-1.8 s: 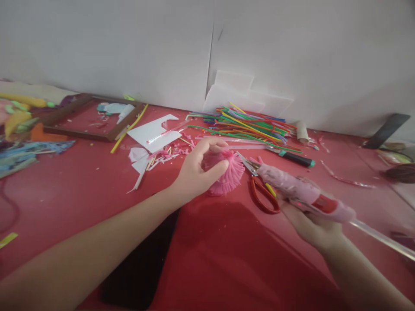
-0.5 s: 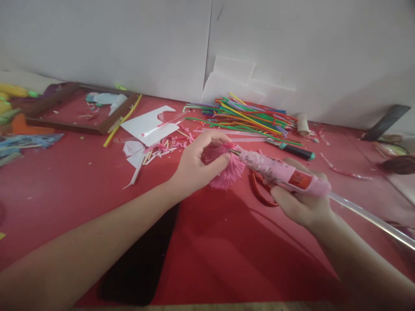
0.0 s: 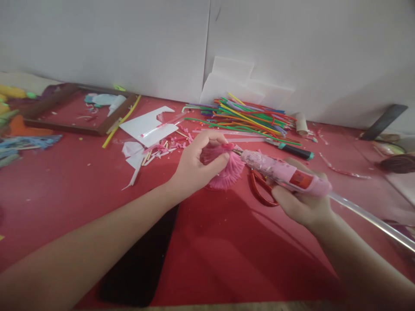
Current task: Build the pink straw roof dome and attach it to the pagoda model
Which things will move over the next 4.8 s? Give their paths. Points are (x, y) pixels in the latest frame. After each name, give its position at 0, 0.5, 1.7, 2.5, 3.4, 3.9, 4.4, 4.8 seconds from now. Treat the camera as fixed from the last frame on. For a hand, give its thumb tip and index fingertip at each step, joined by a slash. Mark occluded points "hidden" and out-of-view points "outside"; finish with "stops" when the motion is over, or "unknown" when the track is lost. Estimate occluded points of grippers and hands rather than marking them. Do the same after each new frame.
pink hot glue gun: (283, 173) (292, 174) (330, 195) (353, 201) stops
left hand: (226, 155)/(228, 148) (225, 154)/(228, 148) (225, 155)/(232, 153) (232, 175)/(226, 141) (229, 174)/(206, 134) (233, 180)/(210, 136) (232, 186)/(209, 137) (232, 186)/(208, 139)
right hand: (278, 185)/(276, 187) (293, 183)/(291, 176) (335, 206)/(333, 195) (357, 156)/(355, 140) (221, 146)/(225, 145) (222, 144)/(229, 147) stops

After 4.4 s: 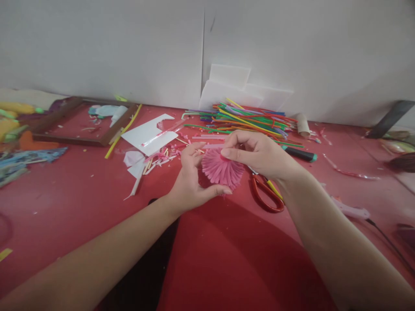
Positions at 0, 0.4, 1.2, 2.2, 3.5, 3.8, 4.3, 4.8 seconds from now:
pink straw pagoda model: (223, 168) (223, 167) (223, 176) (228, 183) (238, 163) (239, 142) stops
left hand: (232, 195)/(207, 147) (232, 195)/(206, 148) (236, 203)/(212, 151) (231, 200)/(216, 162) (241, 163)/(226, 133) (247, 141)/(230, 114) (241, 145)/(234, 112) (239, 143)/(235, 113)
right hand: (220, 152)/(228, 156) (220, 151)/(229, 156) (234, 193)/(232, 189) (240, 197)/(241, 190) (252, 152)/(255, 152) (256, 130)/(261, 129) (254, 135)/(256, 139) (255, 139)/(259, 143)

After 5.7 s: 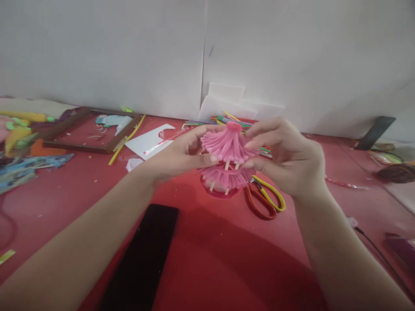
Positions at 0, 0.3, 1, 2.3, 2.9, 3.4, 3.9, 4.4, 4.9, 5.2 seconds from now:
pink straw pagoda model: (228, 157) (218, 175) (221, 178) (220, 179) (219, 180) stops
left hand: (224, 161)/(230, 132) (211, 183)/(228, 149) (221, 192)/(233, 160) (231, 186)/(235, 161) (227, 185)/(234, 155) (229, 190)/(233, 147) (230, 188)/(231, 144) (226, 188)/(229, 146) (223, 192)/(230, 148) (221, 181)/(233, 151)
right hand: (241, 161)/(245, 156) (230, 185)/(230, 188) (228, 189)/(227, 190) (231, 190)/(230, 188) (235, 190)/(232, 189) (229, 192)/(231, 188) (227, 193)/(230, 193) (238, 190)/(234, 189) stops

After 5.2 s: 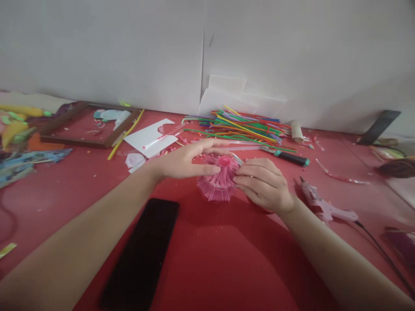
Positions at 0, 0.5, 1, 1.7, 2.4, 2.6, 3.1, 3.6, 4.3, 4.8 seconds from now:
pink straw pagoda model: (219, 176) (218, 176) (218, 177) (217, 176) (217, 175) (217, 174) (217, 176) (224, 168) (228, 162) (211, 166)
red and yellow handled scissors: (241, 161) (241, 161) (241, 161) (241, 161) (241, 161) (241, 161) (241, 161) (241, 161) (241, 161) (255, 180)
left hand: (221, 174)/(233, 145) (221, 188)/(234, 159) (217, 188)/(235, 159) (210, 176)/(227, 153) (216, 185)/(229, 150) (215, 182)/(228, 152) (212, 180)/(227, 155) (218, 187)/(229, 153) (227, 186)/(218, 148) unknown
right hand: (237, 184)/(234, 183) (232, 187)/(231, 185) (236, 185)/(233, 184) (237, 181)/(231, 178) (237, 179)/(234, 180) (239, 177)/(234, 182) (241, 178)/(234, 182) (251, 154)/(241, 157) (249, 154)/(236, 151) (269, 183)/(270, 186)

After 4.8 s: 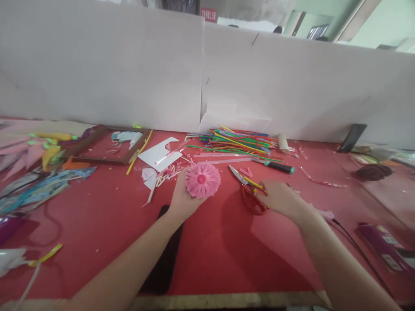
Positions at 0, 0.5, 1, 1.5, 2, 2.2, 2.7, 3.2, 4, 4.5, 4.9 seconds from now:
pink straw pagoda model: (212, 177) (200, 180) (205, 186) (205, 186) (205, 187) (205, 187) (206, 185) (209, 189) (212, 192) (211, 191) (209, 189)
red and yellow handled scissors: (248, 187) (251, 200) (239, 226) (237, 227) (235, 226) (235, 226) (236, 228) (242, 227) (243, 228) (242, 227) (243, 224)
right hand: (260, 189)/(261, 192) (245, 209)/(249, 215) (234, 229)/(236, 252) (231, 226)/(231, 247) (230, 225)/(232, 250) (229, 226)/(235, 250) (226, 229)/(238, 250) (233, 228)/(240, 248) (236, 226)/(242, 250) stops

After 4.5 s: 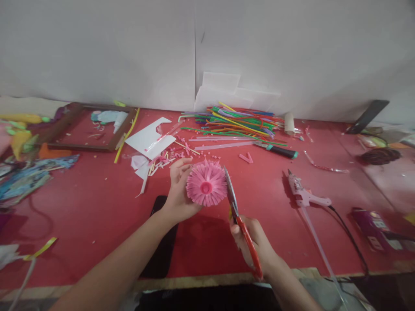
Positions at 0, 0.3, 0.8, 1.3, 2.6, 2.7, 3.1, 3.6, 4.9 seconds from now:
right hand: (231, 224)/(240, 239) (231, 221)/(239, 240) (238, 228)/(235, 234) (231, 225)/(237, 238) (230, 226)/(231, 244) (229, 226)/(232, 245) (228, 228)/(232, 245) (232, 226)/(234, 242) (237, 225)/(243, 243)

